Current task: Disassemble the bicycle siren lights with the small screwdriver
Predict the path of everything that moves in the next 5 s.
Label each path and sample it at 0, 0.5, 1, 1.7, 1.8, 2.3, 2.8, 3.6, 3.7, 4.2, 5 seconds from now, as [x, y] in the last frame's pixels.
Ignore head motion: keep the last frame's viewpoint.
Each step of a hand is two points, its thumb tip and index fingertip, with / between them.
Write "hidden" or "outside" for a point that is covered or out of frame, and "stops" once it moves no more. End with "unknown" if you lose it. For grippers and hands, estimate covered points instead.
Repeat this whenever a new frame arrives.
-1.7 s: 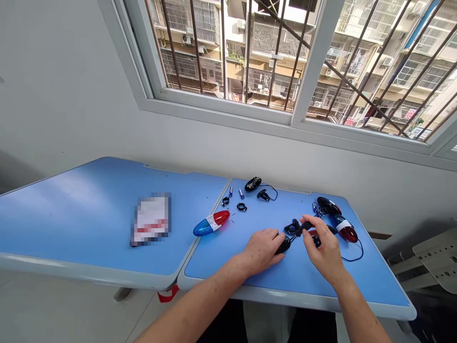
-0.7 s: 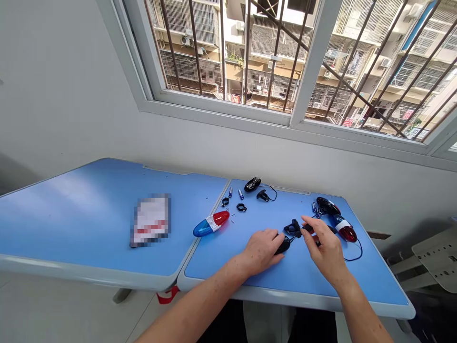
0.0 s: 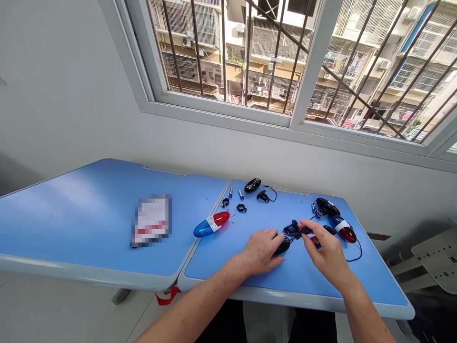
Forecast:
small black-handled screwdriver: [304, 231] [307, 237] [306, 237] [302, 241] [302, 242] [300, 245] [314, 249] [307, 244] [307, 244] hidden hidden
black oval siren base: [281, 246] [278, 239] [274, 227] [275, 227] [272, 229] hidden hidden hidden hidden [282, 221] [284, 222]
red and blue siren cover: hidden hidden hidden hidden [275, 225] [281, 229] [272, 217] [280, 210] [281, 211] [279, 215] [283, 215]
left hand: [280, 258]/[284, 242] [270, 249]/[281, 231] [269, 239]/[275, 224] [273, 227]/[277, 221] [275, 231]/[277, 221] [281, 236]/[284, 225] [273, 220]/[276, 211] [281, 215]/[284, 203] [283, 216]/[285, 205] [283, 221]/[283, 210] [280, 221]/[288, 208]
right hand: [305, 235]/[298, 222] [309, 241]/[303, 231] [312, 239]/[311, 233] [307, 242]/[307, 237] [307, 243]/[306, 238] [303, 249]/[302, 244] [318, 257]/[318, 254] [305, 229]/[306, 221] [297, 214]/[296, 207] [287, 215]/[282, 211] [287, 218]/[284, 210]

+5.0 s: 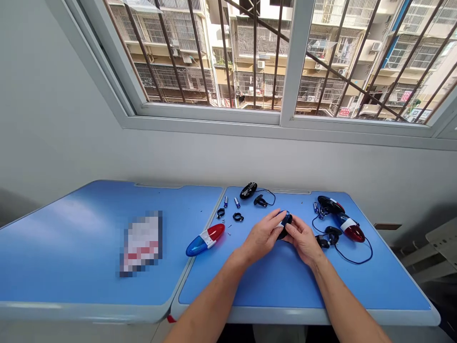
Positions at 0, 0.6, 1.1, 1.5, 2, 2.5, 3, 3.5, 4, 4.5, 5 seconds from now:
black oval siren base: [283, 229] [278, 233] [279, 233] [280, 235] [284, 234] [292, 244] [293, 244] [292, 241] [294, 243] [294, 242] [298, 239]
red and blue siren cover: [282, 221] [274, 219] [265, 219] [264, 220] [263, 222] [254, 230] [249, 230] [247, 231] [247, 233] [244, 236] [242, 239]
left hand: [279, 228]/[287, 213] [276, 223]/[282, 210] [269, 212]/[268, 203] [265, 210]/[266, 206] [263, 226]/[269, 215] [255, 239]/[262, 226] [252, 239]/[259, 226] [249, 239]/[257, 226] [251, 242]/[257, 227] [259, 242]/[260, 222] [292, 262]/[303, 228]
right hand: [287, 224]/[283, 215] [287, 226]/[283, 217] [287, 226]/[283, 218] [289, 228]/[283, 220] [293, 227]/[287, 220] [304, 236]/[294, 228] stops

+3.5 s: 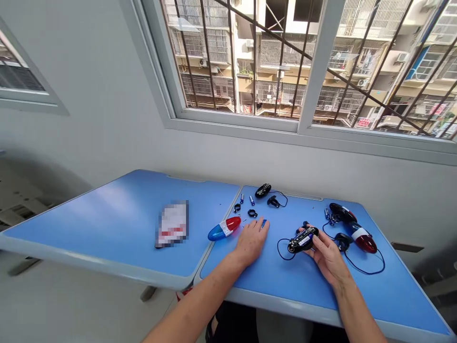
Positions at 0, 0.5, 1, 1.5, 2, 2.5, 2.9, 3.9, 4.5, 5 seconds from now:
black oval siren base: [302, 239] [303, 241] [303, 241] [308, 238] [307, 237] [299, 239] [292, 242] [282, 228] [283, 248] [285, 251]
left hand: [261, 234]/[269, 224] [262, 237]/[269, 224] [270, 237]/[273, 220] [301, 258]/[313, 228] [298, 254]/[313, 231] [297, 251]/[307, 234] [284, 250]/[298, 236] [280, 235]/[283, 226] [278, 258]/[288, 243] [280, 265]/[287, 245]
right hand: [313, 234]/[306, 225] [314, 235]/[308, 226] [314, 235]/[308, 226] [313, 236]/[308, 226] [312, 235]/[307, 227] [310, 240]/[308, 226] [301, 250]/[297, 230] [300, 257]/[291, 259] [301, 234]/[299, 238] [254, 219]/[252, 223]

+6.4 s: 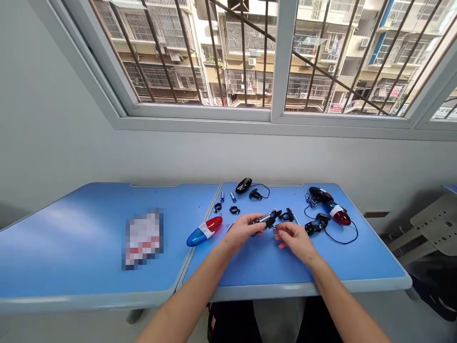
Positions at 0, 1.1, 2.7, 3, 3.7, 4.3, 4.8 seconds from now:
black oval siren base: [265, 221] [263, 234] [264, 245] [267, 239] [273, 226] [271, 228] [271, 231]
left hand: [268, 226]/[272, 219] [261, 243]/[267, 226] [265, 257]/[272, 236] unknown
right hand: [279, 232]/[274, 229] [308, 240]/[303, 245] [230, 219]/[232, 223] [243, 210]/[241, 215] [282, 235]/[279, 217] [290, 228]/[284, 221] [289, 238]/[281, 233]

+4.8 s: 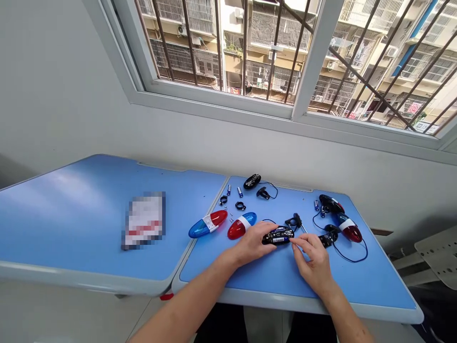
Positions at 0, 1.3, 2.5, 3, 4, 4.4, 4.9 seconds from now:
right hand: [296, 246]/[288, 239] [297, 255]/[288, 245] [286, 245]/[284, 233] [287, 243]/[286, 235] [290, 240]/[288, 236] [292, 242]/[282, 236] [290, 251]/[281, 232]

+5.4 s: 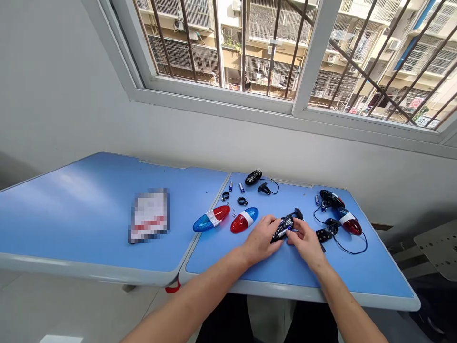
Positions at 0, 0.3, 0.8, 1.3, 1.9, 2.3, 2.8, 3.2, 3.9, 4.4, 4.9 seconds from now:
black oval siren base: [283, 229] [283, 227] [279, 234] [278, 236] [281, 239] [282, 239] [281, 240] [282, 241] [284, 245] stops
left hand: [280, 241]/[287, 225] [279, 243]/[285, 218] [268, 245]/[284, 212] [272, 241]/[279, 220] [275, 246]/[283, 220] [274, 245]/[282, 214] [276, 250]/[281, 214] [275, 251]/[281, 212] [280, 258]/[285, 214] stops

